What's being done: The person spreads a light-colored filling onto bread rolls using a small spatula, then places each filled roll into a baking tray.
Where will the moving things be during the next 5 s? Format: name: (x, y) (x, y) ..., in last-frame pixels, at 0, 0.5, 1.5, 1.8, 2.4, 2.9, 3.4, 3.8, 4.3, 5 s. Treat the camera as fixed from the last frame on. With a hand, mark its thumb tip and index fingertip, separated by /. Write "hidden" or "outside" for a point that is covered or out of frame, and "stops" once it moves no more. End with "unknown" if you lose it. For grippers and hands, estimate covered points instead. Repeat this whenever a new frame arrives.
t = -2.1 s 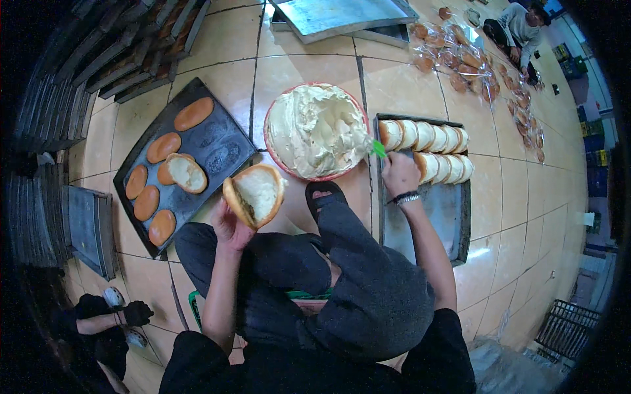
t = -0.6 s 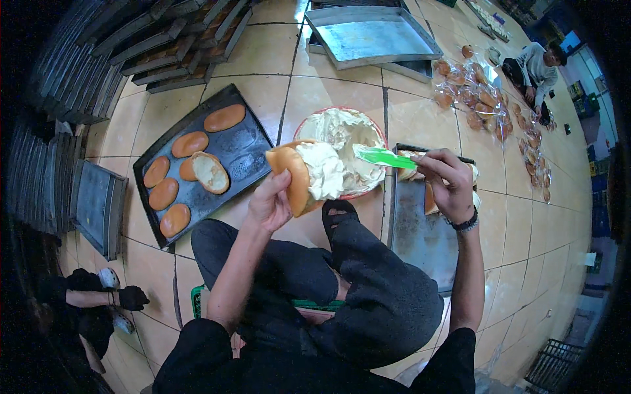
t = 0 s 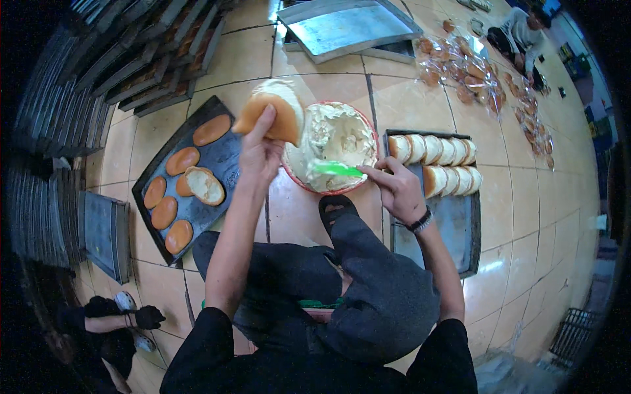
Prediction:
green spatula: (340, 170) (379, 193) (376, 188) (389, 176) (376, 177) (381, 172) (433, 162) (444, 195) (437, 181) (448, 197)
oval bread roll: (271, 113) (295, 161) (307, 166) (323, 173) (332, 203) (331, 164) (335, 167) (417, 188) (415, 178) (419, 179)
oval bread roll: (204, 185) (204, 185) (204, 185) (204, 185) (204, 185) (204, 185) (204, 185) (204, 185) (195, 186) (192, 172)
left hand: (262, 110)/(265, 102) (323, 175)/(296, 127) (292, 158)/(302, 150) (312, 165)/(322, 160) (314, 192)/(348, 180) (339, 181)/(334, 146) (350, 181)/(341, 152) (294, 178)/(282, 155) (196, 183)/(204, 185) (184, 179)/(187, 178)
right hand: (383, 182)/(363, 167) (390, 215)/(387, 200) (381, 217)/(382, 196) (411, 198)/(411, 179) (397, 199)/(393, 181) (402, 202)/(396, 191) (389, 198)/(403, 187) (411, 196)/(431, 202) (410, 181)/(428, 190) (423, 195)/(427, 214)

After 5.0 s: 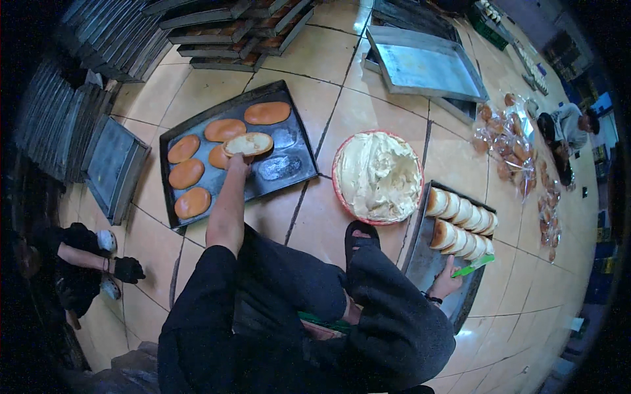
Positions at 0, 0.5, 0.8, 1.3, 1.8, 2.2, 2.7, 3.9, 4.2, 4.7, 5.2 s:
green spatula: (473, 266) (439, 152) (483, 180) (432, 206) (413, 213) (453, 203) (462, 208) (427, 230) (405, 239) (411, 245) (436, 235)
oval bread roll: (247, 145) (370, 175) (385, 222) (298, 168) (333, 191) (383, 203) (386, 178) (390, 201) (379, 180) (378, 193) (399, 196)
left hand: (238, 147)/(241, 148) (350, 152)/(351, 134) (364, 183)/(376, 162) (274, 181)/(297, 149) (295, 187)/(322, 172) (343, 180)/(372, 178) (380, 175)/(392, 164) (405, 222)/(419, 181) (390, 201)/(403, 164) (383, 181)/(391, 180) (422, 193)/(422, 187)
right hand: (453, 256)/(450, 275) (399, 184)/(398, 168) (430, 208)/(427, 191) (440, 221)/(440, 223) (415, 223)/(415, 222) (451, 219)/(454, 205) (483, 236)/(478, 211) (430, 251)/(423, 236) (420, 266)/(416, 242) (410, 274)/(415, 257) (444, 268)/(445, 253)

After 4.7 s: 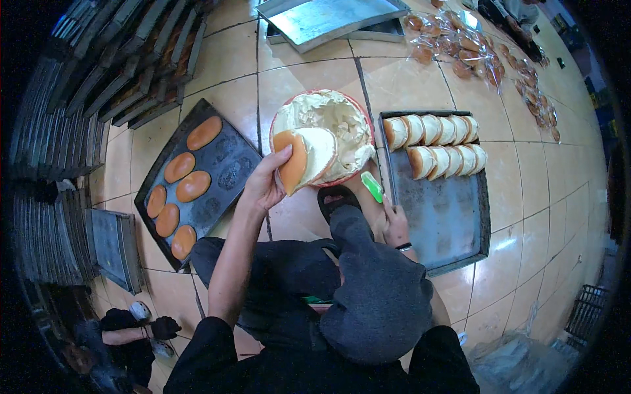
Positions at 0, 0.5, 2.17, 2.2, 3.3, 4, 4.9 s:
green spatula: (373, 187) (370, 171) (469, 220) (468, 221) (337, 112) (364, 139) (339, 143)
oval bread roll: (304, 158) (330, 147) (401, 162) stops
oval bread roll: (203, 133) (203, 133) (192, 139) (190, 139) (265, 194) (207, 228) (233, 208)
left hand: (282, 148)/(296, 141) (332, 135)/(335, 128) (193, 150)/(196, 150) (188, 149)/(191, 149) (250, 187)/(252, 156) (208, 232)/(219, 200) (212, 219)/(230, 195)
right hand: (388, 215)/(384, 196) (400, 201)/(393, 184) (452, 212)/(452, 227) (451, 211)/(452, 226) (304, 172)/(307, 146) (379, 148)/(384, 148) (342, 150)/(344, 152)

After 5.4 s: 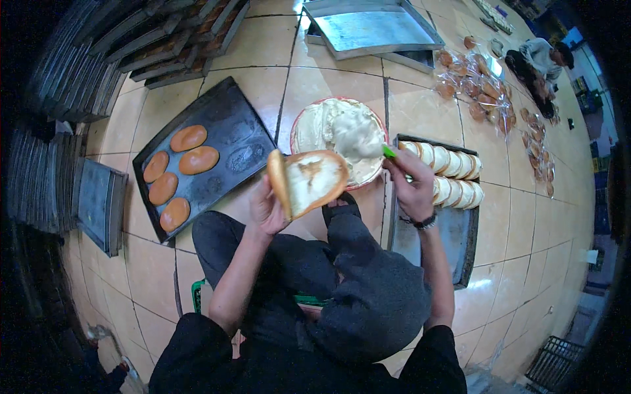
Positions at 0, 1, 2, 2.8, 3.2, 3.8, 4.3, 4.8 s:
green spatula: (385, 150) (356, 182) (362, 191) (379, 172) (362, 195) (442, 204) (410, 163) (460, 234)
oval bread roll: (307, 181) (286, 120) (334, 142) (340, 165) (334, 139) (423, 213) (404, 179) (408, 189)
left hand: (254, 175)/(285, 162) (268, 120)/(280, 108) (329, 153)/(331, 123) (331, 158)/(338, 158) (328, 134)/(330, 127) (357, 208)/(355, 192) (248, 200)/(247, 186) (197, 168)/(201, 168)
right hand: (390, 164)/(384, 147) (402, 202)/(383, 178) (389, 218)/(379, 193) (410, 198)/(402, 181) (388, 214)/(384, 201) (412, 221)/(433, 221) (395, 183)/(414, 179) (440, 233)/(441, 241)

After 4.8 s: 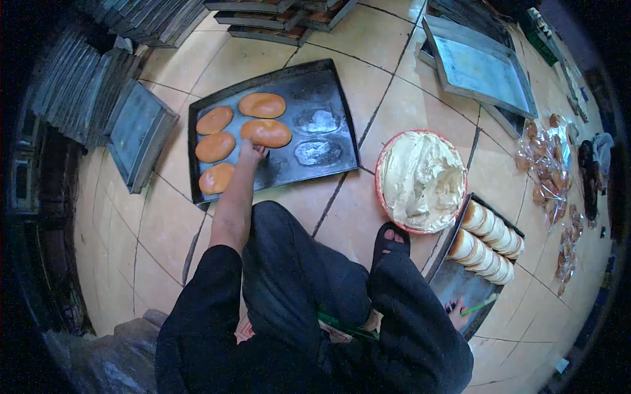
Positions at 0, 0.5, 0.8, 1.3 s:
green spatula: (479, 305) (496, 232) (511, 210) (509, 206)
oval bread roll: (266, 132) (343, 149) (429, 210) (413, 222)
left hand: (251, 134)/(256, 136) (319, 166)/(329, 165) (399, 216)/(396, 146) (389, 214)/(414, 194)
right hand: (464, 297)/(460, 304) (467, 233)/(462, 233) (462, 229)/(455, 215) (499, 235)/(488, 218)

